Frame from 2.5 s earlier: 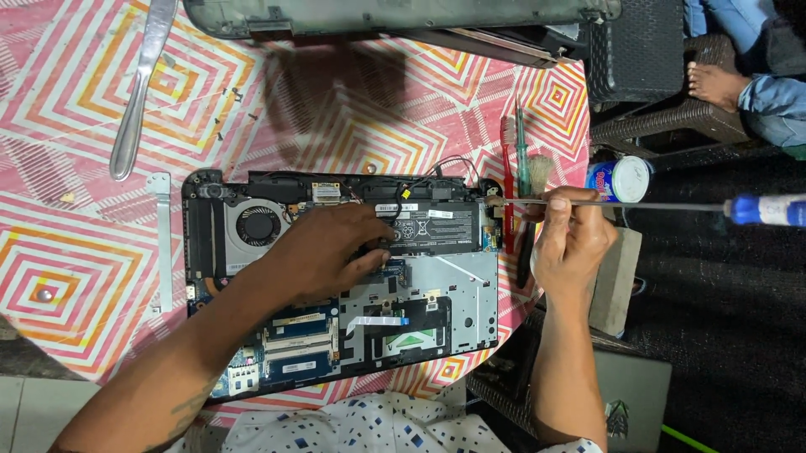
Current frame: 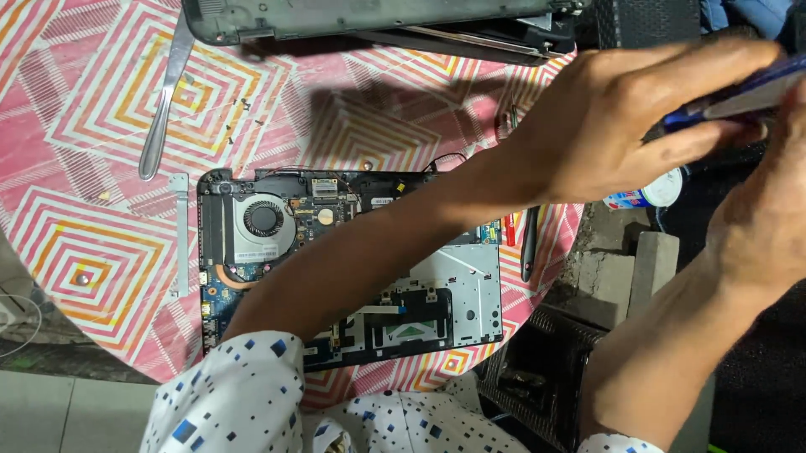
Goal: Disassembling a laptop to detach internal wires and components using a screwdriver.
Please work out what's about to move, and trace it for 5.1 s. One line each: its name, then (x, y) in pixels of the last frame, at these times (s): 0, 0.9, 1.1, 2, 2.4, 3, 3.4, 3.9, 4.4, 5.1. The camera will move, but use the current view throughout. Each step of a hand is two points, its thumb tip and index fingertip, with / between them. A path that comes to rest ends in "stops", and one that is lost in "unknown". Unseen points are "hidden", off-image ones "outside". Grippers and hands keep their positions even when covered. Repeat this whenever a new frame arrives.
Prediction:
long screwdriver with blue and white handle: (680, 120) (727, 100) (739, 96) (716, 110) (680, 129) (667, 132) (682, 129) (607, 215) (568, 258) (600, 280)
left hand: (736, 137)/(775, 63) (722, 123)/(740, 87) (712, 104)/(756, 83) (701, 124)/(707, 105) (694, 112)/(718, 109) (687, 106)/(715, 111) (678, 121)/(704, 126) (679, 146)/(696, 137) (206, 156)/(214, 145) (330, 199)/(335, 206)
right hand: (797, 91)/(775, 70) (794, 73)/(760, 74) (802, 99)/(774, 87) outside/(753, 113) outside/(739, 92) (783, 97)/(716, 103) (779, 82)/(721, 80) (457, 251)/(458, 259) (525, 261)/(514, 260) (531, 279)/(515, 278)

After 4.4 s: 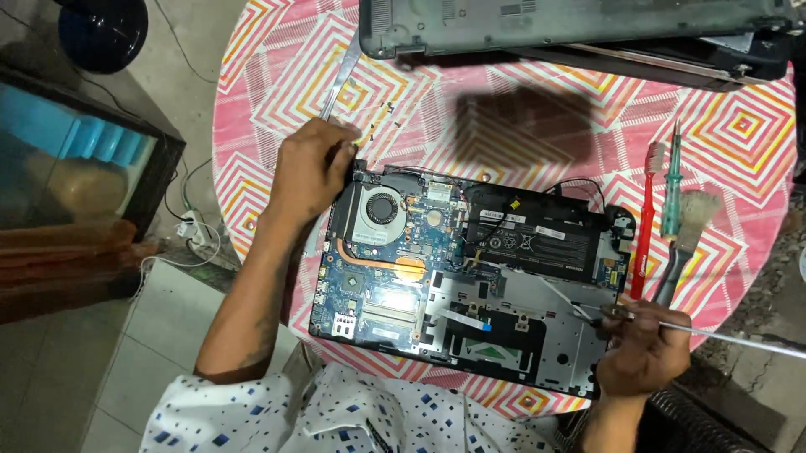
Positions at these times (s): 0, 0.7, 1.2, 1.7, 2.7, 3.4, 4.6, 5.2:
long screwdriver with blue and white handle: (718, 335) (761, 376) (720, 392) (706, 391) outside outside (751, 335) (731, 345)
left hand: (356, 146)/(364, 138) (448, 203)/(450, 210) (499, 335)/(508, 328) (489, 328)/(499, 317) (494, 342)/(502, 335) (508, 334)/(525, 327) (489, 270)/(505, 256) (489, 268)/(505, 256)
right hand: (652, 320)/(639, 315) (655, 343)/(633, 335) (584, 357)/(569, 350) (574, 352)/(561, 350) (565, 350)/(545, 341) (574, 346)/(563, 346) (562, 278)/(556, 280) (551, 273)/(549, 274)

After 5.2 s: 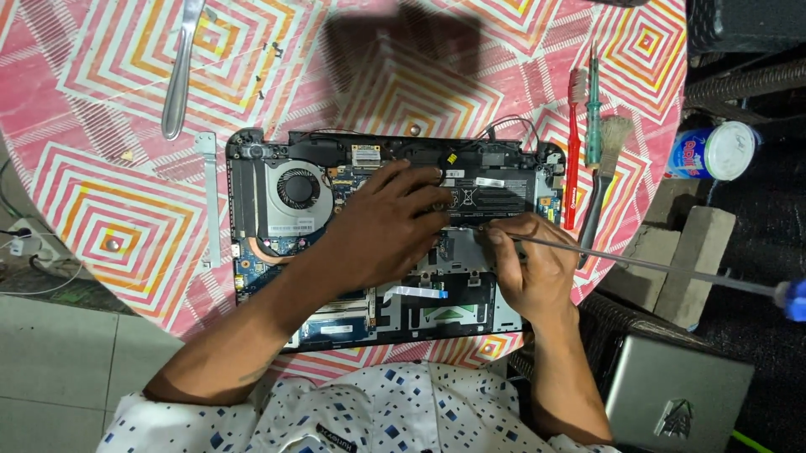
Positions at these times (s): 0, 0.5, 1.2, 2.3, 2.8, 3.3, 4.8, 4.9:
long screwdriver with blue and white handle: (667, 271) (706, 278) (707, 257) (708, 246) (711, 264) (710, 267) (689, 241) (701, 232)
left hand: (434, 238)/(448, 221) (604, 265)/(625, 261) (623, 284)/(624, 257) (619, 270)/(641, 252) (620, 280)/(652, 259) (627, 289)/(647, 258) (589, 273)/(584, 264) (604, 259)/(604, 252)
right hand: (497, 230)/(493, 230) (503, 233)/(501, 229) (538, 249)/(537, 234) (561, 240)/(569, 263) (555, 237)/(547, 253) (556, 238)/(566, 263) outside outside

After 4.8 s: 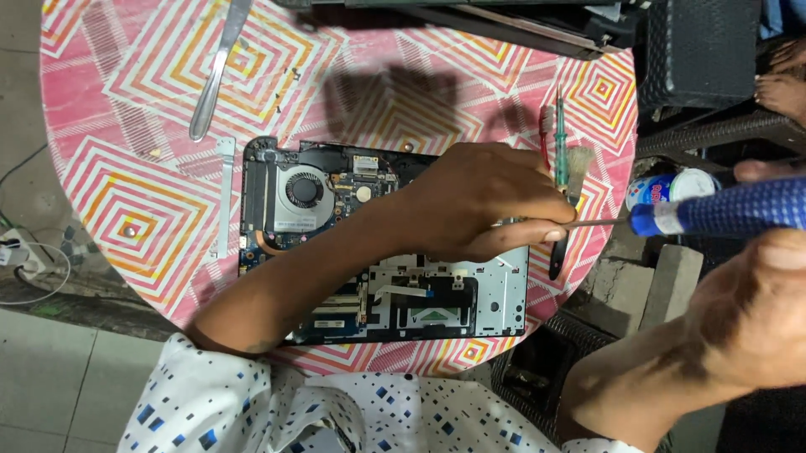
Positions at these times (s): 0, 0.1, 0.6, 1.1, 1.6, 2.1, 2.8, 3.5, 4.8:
long screwdriver with blue and white handle: (636, 220) (639, 204) (661, 106) (699, 167) (643, 187) (631, 190) (629, 191) (660, 192) (680, 205)
left hand: (555, 230)/(553, 232) (566, 221)/(569, 223) (546, 145)/(557, 133) (507, 193)/(510, 184) (500, 180)/(495, 159) (272, 58)/(286, 54) (274, 114)/(291, 110) (376, 147)/(385, 142) (474, 165)/(475, 155)
right hand: (791, 244)/(764, 267) (777, 223)/(747, 176) (486, 207)/(478, 208) (583, 178)/(552, 183) (577, 176)/(548, 179) (575, 180)/(553, 181) (578, 179)/(551, 181) (594, 181)/(561, 181) (600, 185)/(570, 178)

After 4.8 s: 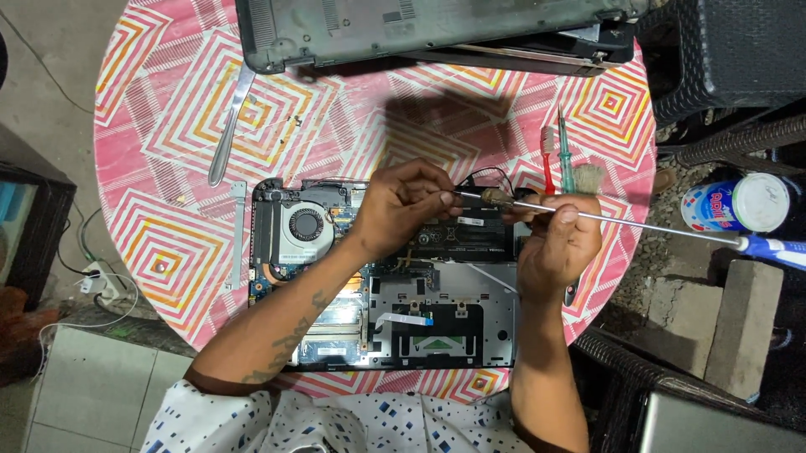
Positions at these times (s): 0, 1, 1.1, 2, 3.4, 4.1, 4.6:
long screwdriver with blue and white handle: (667, 230) (656, 236) (656, 234) (630, 204) (530, 92) (509, 109) (494, 121)
left hand: (452, 196)/(453, 187) (451, 198)/(452, 189) (450, 195)/(452, 188) (397, 168)/(400, 158) (375, 163)/(389, 154) (430, 162)/(448, 141) (434, 152)/(456, 141)
right hand: (579, 212)/(551, 205) (575, 216)/(547, 208) (574, 215)/(548, 206) (545, 197)/(524, 195) (407, 173)/(425, 190) (450, 176)/(448, 185) (435, 183)/(427, 180)

